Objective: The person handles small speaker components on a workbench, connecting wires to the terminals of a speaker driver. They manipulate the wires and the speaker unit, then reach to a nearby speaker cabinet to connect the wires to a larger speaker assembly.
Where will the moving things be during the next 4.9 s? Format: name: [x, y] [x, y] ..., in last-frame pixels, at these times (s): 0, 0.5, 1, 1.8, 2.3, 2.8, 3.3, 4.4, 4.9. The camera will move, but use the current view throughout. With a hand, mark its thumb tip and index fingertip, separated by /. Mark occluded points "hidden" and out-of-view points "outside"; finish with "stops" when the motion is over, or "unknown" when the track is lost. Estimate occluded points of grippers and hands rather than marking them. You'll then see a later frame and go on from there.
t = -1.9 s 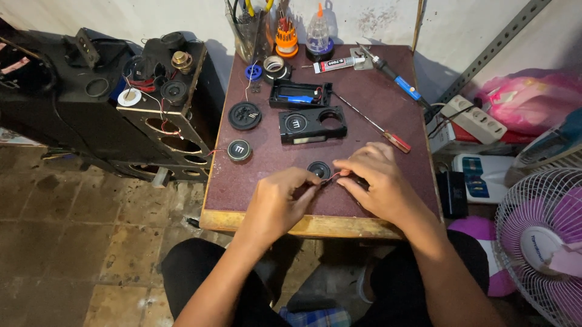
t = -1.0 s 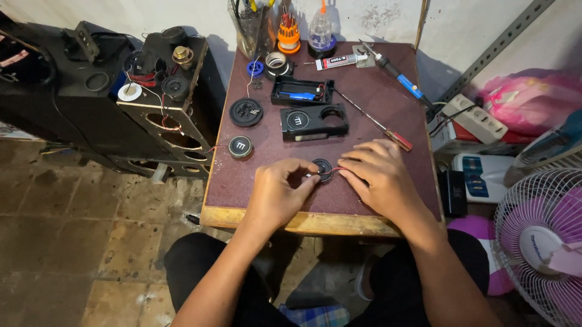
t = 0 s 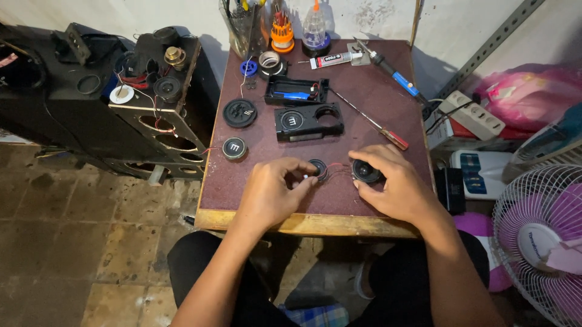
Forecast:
thin red and black wire with white connector: [335, 166] [338, 169] [343, 180] [344, 180] [342, 176] [343, 178] [347, 184] [351, 184] [347, 193]
left hand: [310, 181]/[315, 172] [313, 175]/[317, 168] [345, 189]/[340, 154] [349, 188]/[348, 160] [336, 179]/[340, 171] [336, 182]/[340, 176] [339, 190]/[337, 188] [351, 189]/[344, 187] [362, 196]/[357, 202]
right hand: [359, 182]/[349, 154] [364, 183]/[350, 155] [366, 172]/[361, 148] [356, 177]/[355, 154] [363, 176]/[361, 150] [364, 184]/[354, 158] [370, 187]/[352, 165] [367, 186]/[357, 159] [365, 190]/[357, 162]

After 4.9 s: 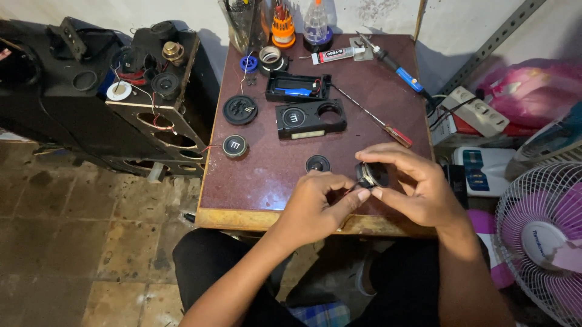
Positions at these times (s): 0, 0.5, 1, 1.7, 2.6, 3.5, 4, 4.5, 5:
small black speaker driver with metal rim: [372, 175] [372, 179] [374, 180] [377, 183] [384, 175] [385, 174] [384, 176] [381, 182] [382, 185]
thin red and black wire with white connector: [351, 193] [346, 206] [347, 207] [349, 215] [351, 178] [351, 182] [354, 187] [357, 199] [361, 209]
left hand: [366, 195]/[362, 202] [366, 190]/[364, 208] [370, 193]/[369, 206] [367, 192]/[367, 208] [345, 182]/[352, 177] [343, 185]/[350, 181] [348, 189]/[354, 184] [355, 197]/[361, 192] [359, 208]/[364, 208]
right hand: [369, 189]/[361, 161] [373, 195]/[364, 163] [375, 199]/[368, 163] [378, 202]/[375, 165] [379, 194]/[379, 156] [378, 194]/[380, 155] [384, 194]/[378, 158] [389, 196]/[376, 163] [391, 200]/[381, 169]

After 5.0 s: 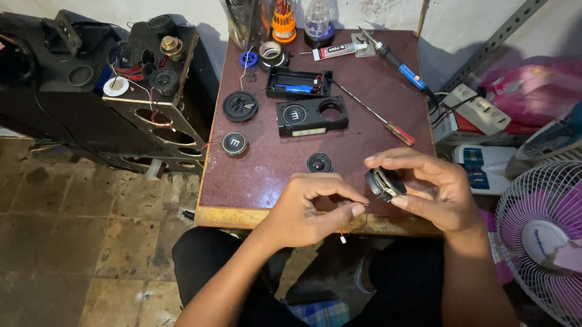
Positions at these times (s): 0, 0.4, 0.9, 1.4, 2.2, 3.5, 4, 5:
small black speaker driver with metal rim: [385, 183] [382, 181] [375, 177] [369, 176] [383, 164] [369, 172] [383, 174] [369, 164]
thin red and black wire with white connector: [364, 208] [359, 200] [356, 185] [352, 184] [338, 182] [337, 157] [352, 172] [357, 176]
left hand: [362, 207]/[367, 207] [361, 200]/[363, 195] [355, 187]/[355, 180] [353, 181]/[352, 181] [350, 180]/[347, 159] [341, 167]/[342, 166] [347, 171]/[354, 170] [353, 178]/[358, 177]
right hand: [394, 199]/[384, 168] [384, 198]/[376, 163] [373, 196]/[367, 161] [359, 195]/[364, 160] [376, 186]/[392, 144] [354, 179]/[372, 153] [370, 193]/[389, 155] [365, 175]/[360, 147]

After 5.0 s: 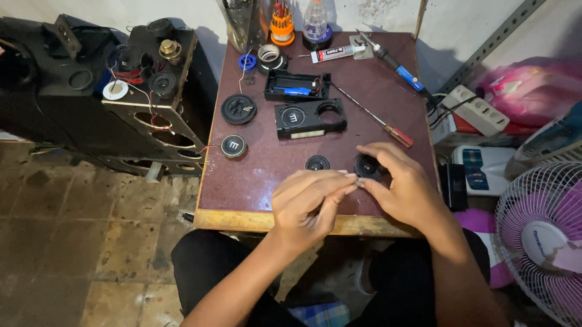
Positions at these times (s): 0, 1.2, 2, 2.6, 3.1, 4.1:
small black speaker driver with metal rim: [367, 166] [370, 164] [370, 164] [370, 164] [370, 164] [382, 153]
thin red and black wire with white connector: [355, 179] [348, 176] [336, 172] [366, 183] [349, 172] [151, 116]
left hand: [350, 181]/[356, 179] [359, 180]/[363, 181] [325, 155]/[333, 158] [354, 186]/[359, 166] [346, 182]/[350, 179] [160, 125]/[172, 121]
right hand: [364, 177]/[358, 149] [368, 169]/[366, 162] [348, 185]/[347, 175] [353, 183]/[353, 177] [346, 202]/[340, 193] [376, 162]/[389, 139]

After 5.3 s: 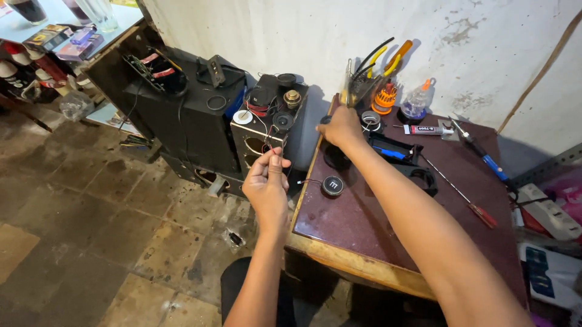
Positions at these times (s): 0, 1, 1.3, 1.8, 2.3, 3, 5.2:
small black speaker driver with metal rim: [326, 122] hidden hidden hidden hidden [305, 73] [298, 83]
thin red and black wire with white connector: [268, 148] [282, 145] [278, 144] [270, 145] [276, 144] [273, 142] [356, 156]
left hand: [274, 155]/[278, 148] [284, 156]/[290, 150] [281, 154]/[288, 151] [277, 152]/[284, 149] [278, 151]/[286, 149] [276, 151]/[284, 148] [354, 163]/[360, 158]
right hand: [316, 125]/[334, 121] [308, 101]/[318, 96] [289, 80]/[302, 73] [269, 81]/[283, 78] [324, 136]/[330, 115] [316, 79]/[310, 71] unknown

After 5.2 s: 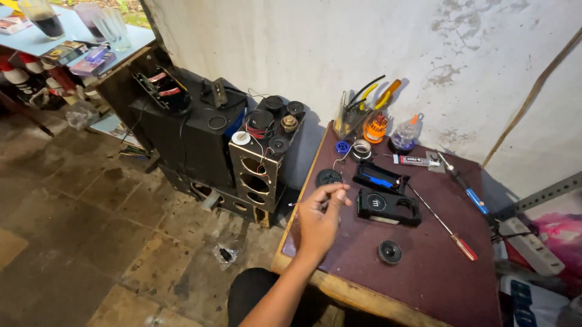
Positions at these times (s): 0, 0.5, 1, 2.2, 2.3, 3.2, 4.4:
thin red and black wire with white connector: [344, 184] [344, 187] [375, 215] [398, 243] [398, 244] [409, 262] [439, 268]
left hand: [342, 190]/[347, 186] [341, 192]/[346, 188] [378, 212]/[383, 209] [397, 231]/[405, 231] [399, 232]/[407, 235] [418, 258]/[422, 261] [432, 267]/[438, 273]

